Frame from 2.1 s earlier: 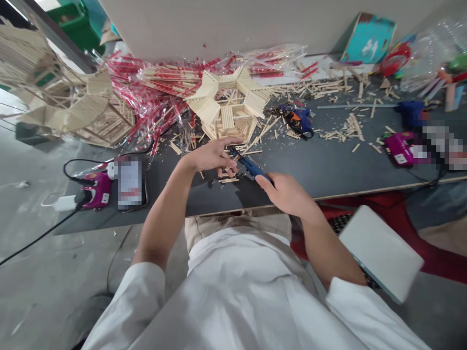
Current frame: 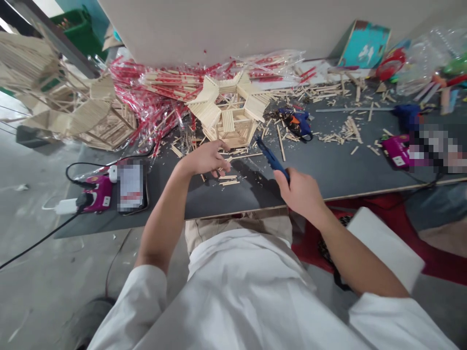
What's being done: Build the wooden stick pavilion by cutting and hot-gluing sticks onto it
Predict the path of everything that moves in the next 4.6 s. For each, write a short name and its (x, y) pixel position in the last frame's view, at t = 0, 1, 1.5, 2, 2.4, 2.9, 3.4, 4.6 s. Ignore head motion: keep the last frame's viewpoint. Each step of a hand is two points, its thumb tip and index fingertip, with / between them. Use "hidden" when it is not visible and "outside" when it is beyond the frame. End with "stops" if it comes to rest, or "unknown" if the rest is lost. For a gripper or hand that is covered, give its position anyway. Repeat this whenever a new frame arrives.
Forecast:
blue cutting shears: (273, 160) (321, 157) (318, 160) stops
long wooden stick: (281, 143) (281, 143) (277, 141) (270, 137) (240, 147) (233, 148) (234, 146) (240, 139)
left hand: (230, 166)/(231, 152) (233, 163)/(234, 165) (231, 161)/(231, 161) (230, 161)/(232, 162) (231, 162)/(232, 163) (230, 163)/(230, 164) (232, 161)/(233, 164) (235, 159)/(235, 163)
right hand: (276, 173)/(283, 182) (313, 165)/(330, 150) unknown

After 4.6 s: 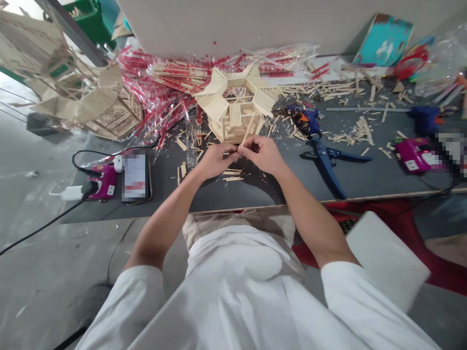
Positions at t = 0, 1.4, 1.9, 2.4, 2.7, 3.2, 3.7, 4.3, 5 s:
blue cutting shears: (326, 159) (322, 164) (277, 174) (259, 167) stops
long wooden stick: (247, 134) (251, 149) (252, 148) (249, 150) (247, 149) (247, 148) (249, 147) stops
left hand: (240, 154)/(240, 158) (242, 167)/(237, 174) (245, 165)/(238, 174) (239, 166)/(238, 175) (240, 166)/(238, 174) (237, 165)/(237, 173) (239, 166)/(236, 173) stops
right hand: (238, 150)/(243, 152) (331, 174)/(335, 169) (279, 191)/(289, 193) (264, 181)/(274, 186) (262, 181)/(271, 187) (256, 176)/(266, 186) stops

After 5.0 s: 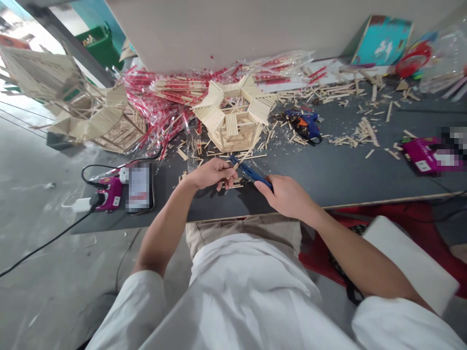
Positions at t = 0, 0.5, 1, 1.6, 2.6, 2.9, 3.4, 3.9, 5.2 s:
blue cutting shears: (252, 173) (253, 173) (254, 172) (254, 173) (259, 173) (298, 165) (335, 163) (330, 165) (326, 168)
long wooden stick: (246, 156) (245, 157) (245, 156) (244, 156) (263, 162) stops
left hand: (240, 173)/(235, 180) (241, 173)/(235, 180) (240, 172)/(235, 181) (239, 173)/(234, 181) (237, 173)/(233, 182) (234, 166)/(234, 171) (234, 168)/(235, 172) (237, 165)/(236, 173) (232, 161)/(236, 160)
right hand: (256, 182)/(267, 192) (257, 182)/(268, 191) (257, 181)/(268, 192) (257, 183)/(267, 190) (265, 183)/(278, 188) (300, 177)/(308, 177) (332, 175)/(351, 168) (321, 177)/(335, 163) (236, 254)/(229, 258)

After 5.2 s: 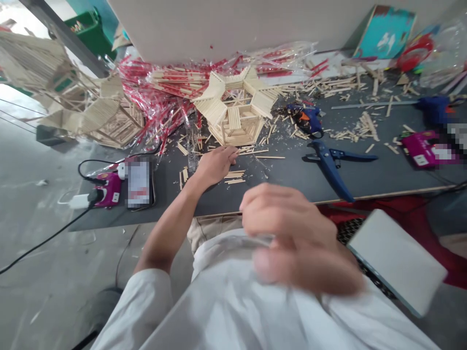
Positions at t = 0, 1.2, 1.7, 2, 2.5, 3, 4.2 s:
long wooden stick: (271, 157) (263, 155) (232, 154) (233, 154) (238, 149) stops
left hand: (235, 155)/(239, 154) (237, 155)/(240, 155) (235, 156)/(233, 159) (235, 158)/(236, 160) (239, 158)/(236, 163) (241, 163)/(234, 156) (237, 163)/(235, 148)
right hand: (251, 247)/(244, 251) (257, 153)/(258, 154) (234, 154)/(233, 154) (233, 159)/(235, 155) (235, 154)/(237, 155) (236, 159)/(241, 160) (236, 159)/(239, 159)

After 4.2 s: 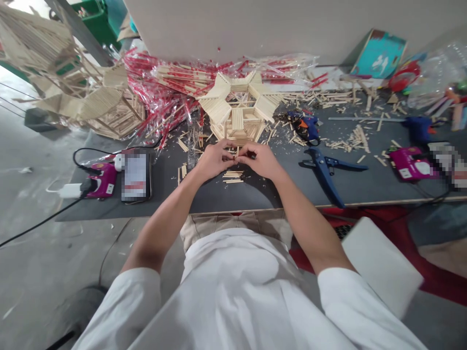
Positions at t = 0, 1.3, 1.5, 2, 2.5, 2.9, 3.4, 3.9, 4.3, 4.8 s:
blue cutting shears: (324, 167) (324, 167) (331, 169) (324, 173) (276, 169) (265, 165) (264, 166) (263, 166) (277, 160) (316, 163)
long wooden stick: (237, 152) (245, 152) (245, 154) (245, 154) (247, 153) (248, 156) (248, 156) hidden hidden hidden
left hand: (237, 163)/(235, 148) (248, 163)/(241, 172) (249, 165)/(242, 174) (249, 165)/(242, 173) (251, 165)/(242, 174) (248, 169)/(242, 177) (249, 168)/(242, 176) (251, 167)/(242, 176) (246, 157)/(241, 166) (238, 157)/(235, 159)
right hand: (236, 159)/(239, 159) (292, 163)/(291, 160) (314, 184)/(337, 156) (330, 183)/(330, 175) (271, 172)/(278, 187) (262, 170)/(271, 184) (260, 175)/(271, 187) (265, 176)/(273, 183) (276, 171)/(286, 174) (309, 173)/(325, 159)

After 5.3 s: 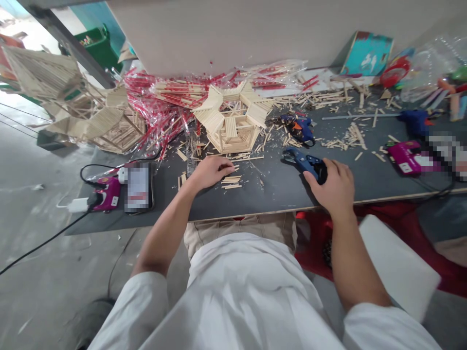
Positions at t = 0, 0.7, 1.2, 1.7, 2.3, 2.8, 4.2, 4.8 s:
blue hot glue gun: (302, 127) (302, 127) (302, 127) (299, 124) (308, 104) (299, 89) (271, 104) (271, 104)
short wooden stick: hidden hidden hidden hidden hidden (231, 175) (232, 152) (233, 151)
left hand: (235, 168)/(234, 171) (233, 161)/(235, 162) (233, 169)/(234, 172) (235, 167)/(235, 169) (234, 177)/(235, 175) (232, 176)/(233, 178) (232, 154)/(230, 153) (232, 154)/(230, 153)
right hand: (307, 173)/(323, 158) (307, 173)/(322, 158) (309, 174)/(323, 159) (293, 138)/(307, 128) (304, 126)/(311, 113) (286, 108)/(296, 96) (272, 118)/(276, 100) (272, 117)/(276, 99)

